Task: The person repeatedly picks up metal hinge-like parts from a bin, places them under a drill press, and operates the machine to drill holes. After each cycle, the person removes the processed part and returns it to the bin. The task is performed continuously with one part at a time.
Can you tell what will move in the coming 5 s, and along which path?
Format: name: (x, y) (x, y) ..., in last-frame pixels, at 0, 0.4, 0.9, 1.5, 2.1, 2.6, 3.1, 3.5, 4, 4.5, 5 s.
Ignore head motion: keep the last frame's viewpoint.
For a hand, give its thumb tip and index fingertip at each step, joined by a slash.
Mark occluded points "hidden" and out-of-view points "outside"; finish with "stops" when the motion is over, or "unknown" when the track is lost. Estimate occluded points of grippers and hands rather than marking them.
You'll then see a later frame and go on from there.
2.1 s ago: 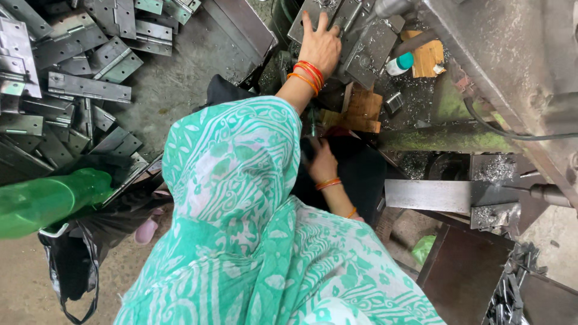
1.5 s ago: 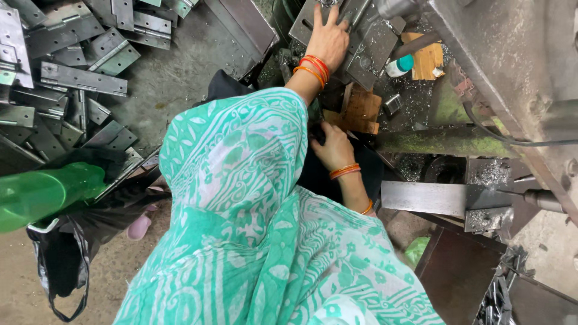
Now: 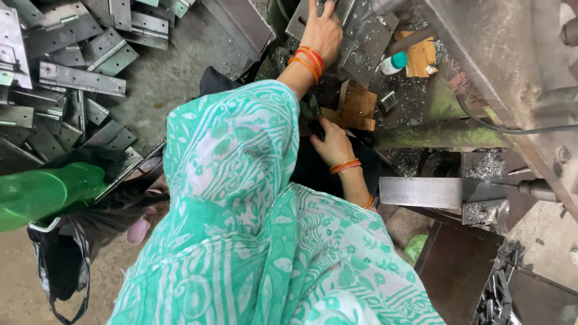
steel butt hinge: (348, 18) (334, 46) (337, 47) (375, 59) (338, 46) (341, 41) (337, 44) (340, 40) (342, 30) (343, 27) (345, 22)
bent metal lever with black knob: (312, 116) (312, 113) (315, 111) (320, 122) (320, 122) (311, 125) (312, 118) (308, 127) (310, 122) (312, 111) (308, 125)
left hand: (333, 37)/(331, 35) (316, 79)/(314, 72) (332, 64)/(334, 56) (352, 43)/(362, 31) (323, 72)/(321, 52) (320, 69)/(322, 51) (319, 67)/(321, 52) (320, 61)/(324, 50) (326, 47)/(325, 42) stops
right hand: (313, 137)/(319, 121) (312, 134)/(316, 118) (310, 129)/(318, 113) (377, 84)/(386, 84) (332, 85)/(335, 67) (302, 147)/(311, 131) (310, 140)/(319, 123) (298, 150)/(305, 134) (305, 143)/(312, 126) (312, 136)/(320, 118) (299, 148)/(306, 130)

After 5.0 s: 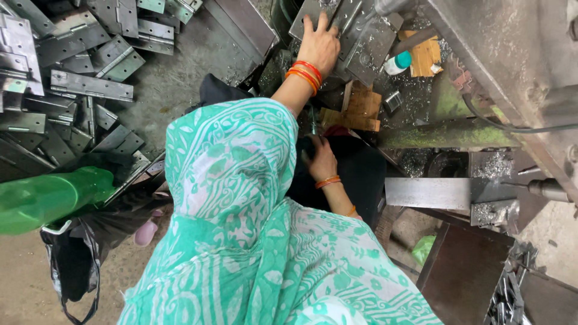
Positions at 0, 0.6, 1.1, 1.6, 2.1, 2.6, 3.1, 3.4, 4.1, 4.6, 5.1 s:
steel butt hinge: (350, 25) (350, 27) (353, 21) (356, 12) hidden hidden hidden hidden hidden hidden hidden
steel butt hinge: (117, 61) (117, 61) (117, 61) (117, 61) (117, 61) (117, 61) (117, 61) (148, 71) (221, 39) (353, 50) (346, 49)
steel butt hinge: (91, 87) (91, 87) (91, 87) (91, 87) (91, 87) (91, 87) (91, 87) (99, 92) (117, 107) stops
bent metal lever with black knob: (313, 128) (310, 137) (319, 119) (314, 130) (307, 106) (307, 104) (307, 103) (311, 105) (318, 104) (324, 108) (319, 116)
left hand: (334, 49)/(333, 43) (340, 43)/(337, 40) (342, 41)/(338, 35) (345, 32)/(344, 24) (211, 22)/(205, 14) (134, 52)/(131, 41) (215, 68)/(220, 57) (159, 76)/(153, 53) (203, 50)/(211, 19) (329, 34)/outside (320, 90)/(323, 61)
right hand: (305, 151)/(311, 133) (298, 154)/(306, 137) (317, 139)/(323, 126) (305, 150)/(311, 136) (318, 129)/(322, 116) (317, 129)/(321, 116) (317, 129)/(320, 115) (318, 132)/(322, 118) (319, 131)/(323, 117) (321, 134)/(329, 119) (314, 141)/(324, 120)

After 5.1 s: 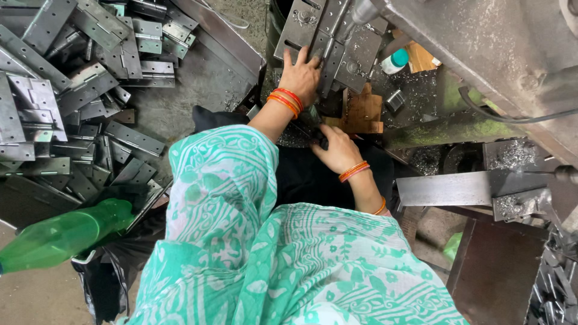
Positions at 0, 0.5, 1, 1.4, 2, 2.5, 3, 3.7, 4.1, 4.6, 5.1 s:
steel butt hinge: (329, 58) (327, 51) (324, 52) (322, 43) (329, 32) (328, 33) (333, 26) (323, 47) (319, 58) (332, 74) (319, 70)
bent metal lever with black knob: (315, 123) (310, 137) (310, 128) (304, 143) (311, 128) (310, 133) (310, 143) (311, 121) (310, 119) (317, 127) (317, 127)
left hand: (316, 97)/(316, 70) (313, 78)/(319, 63) (316, 70)/(317, 63) (325, 56)/(324, 49) (329, 49)/(328, 45) (329, 57)/(326, 50) (338, 37)/(332, 34) (321, 75)/(319, 72) (316, 80)/(316, 68) (335, 54)/(330, 45) (311, 62)/(313, 49)
right hand: (313, 146)/(322, 126) (306, 165)/(311, 145) (315, 154)/(322, 135) (302, 163)/(306, 146) (316, 147)/(324, 135) (309, 159)/(311, 140) (308, 157)/(313, 141) (317, 140)/(321, 123) (317, 138)/(324, 124) (356, 98)/(364, 87) (344, 94)/(346, 86)

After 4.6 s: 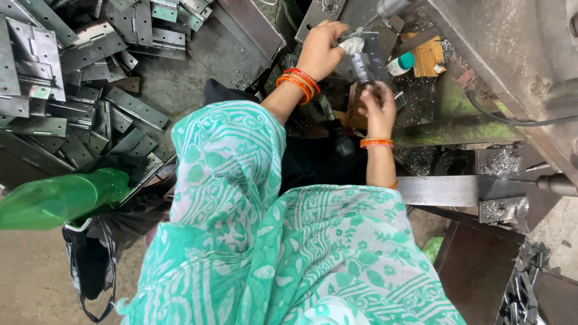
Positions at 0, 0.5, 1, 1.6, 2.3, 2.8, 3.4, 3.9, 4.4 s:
steel butt hinge: (358, 61) (343, 58) (344, 51) (346, 47) (348, 39) (353, 27) (359, 17) stops
bent metal lever with black knob: (329, 116) (329, 116) (329, 116) (326, 110) (321, 117) (318, 130) (320, 127) (322, 112) (318, 122)
left hand: (351, 44)/(347, 35) (324, 50)/(327, 38) (324, 73)/(329, 56) (324, 71)/(331, 53) (329, 57)/(329, 50) (337, 48)/(336, 41) (343, 38)/(343, 34) (337, 43)/(338, 41) (336, 41)/(339, 36)
right hand: (365, 92)/(374, 82) (354, 87)/(358, 79) (334, 121)/(340, 102) (326, 134)/(334, 113) (317, 141)/(325, 125) (306, 152)/(312, 135) (316, 145)/(324, 130) (322, 133)/(330, 117) (312, 148)/(319, 132)

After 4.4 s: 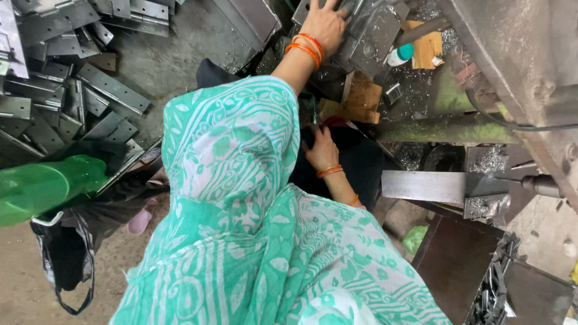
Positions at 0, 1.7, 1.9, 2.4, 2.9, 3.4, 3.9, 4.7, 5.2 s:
steel butt hinge: (114, 88) (114, 88) (114, 88) (94, 80) (133, 82) (165, 67) (338, 26) (338, 29) (341, 22)
bent metal lever with black knob: (314, 117) (315, 97) (306, 96) (297, 95) (299, 96) (305, 96) (316, 94) (312, 99) (304, 119)
left hand: (335, 33)/(339, 29) (284, 8)/outside (209, 40)/(201, 19) (138, 93)/(144, 82) (170, 83)/(175, 81) (198, 64)/(201, 61) (322, 49)/(335, 40) (325, 49)/(326, 45) (322, 52)/(324, 45)
right hand: (305, 143)/(313, 127) (322, 117)/(327, 104) (316, 110)/(323, 97) (315, 109)/(321, 96) (315, 112)/(320, 99) (315, 114)/(320, 103) (315, 117)/(319, 104) (305, 121)/(315, 104) (291, 145)/(297, 129)

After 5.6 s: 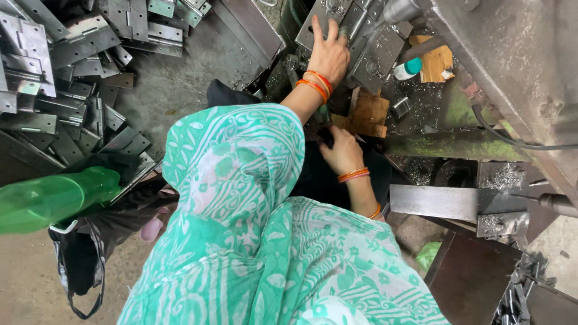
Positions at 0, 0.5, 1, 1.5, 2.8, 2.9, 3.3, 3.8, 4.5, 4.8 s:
steel butt hinge: (356, 34) (361, 31) (364, 26) (362, 25) (364, 25) (365, 25) (359, 36) (349, 54) (365, 84) (380, 78)
bent metal lever with black knob: (323, 119) (321, 130) (317, 141) (321, 126) (323, 113) (324, 116) (323, 110) (326, 110) (326, 130) (326, 130)
left hand: (342, 57)/(339, 50) (343, 55)/(341, 49) (352, 46)/(347, 43) (350, 40)/(344, 34) (341, 47)/(338, 41) (346, 45)/(343, 38) (339, 72)/(328, 60) (323, 73)/(320, 65) (328, 64)/(330, 56) (321, 59)/(331, 33)
right hand: (320, 144)/(328, 129) (313, 155)/(322, 136) (300, 161)/(310, 144) (319, 150)/(327, 132) (319, 140)/(328, 124) (319, 141)/(329, 122) (315, 137)/(324, 122) (314, 136)/(322, 120) (358, 98)/(375, 88) (372, 105)/(385, 97)

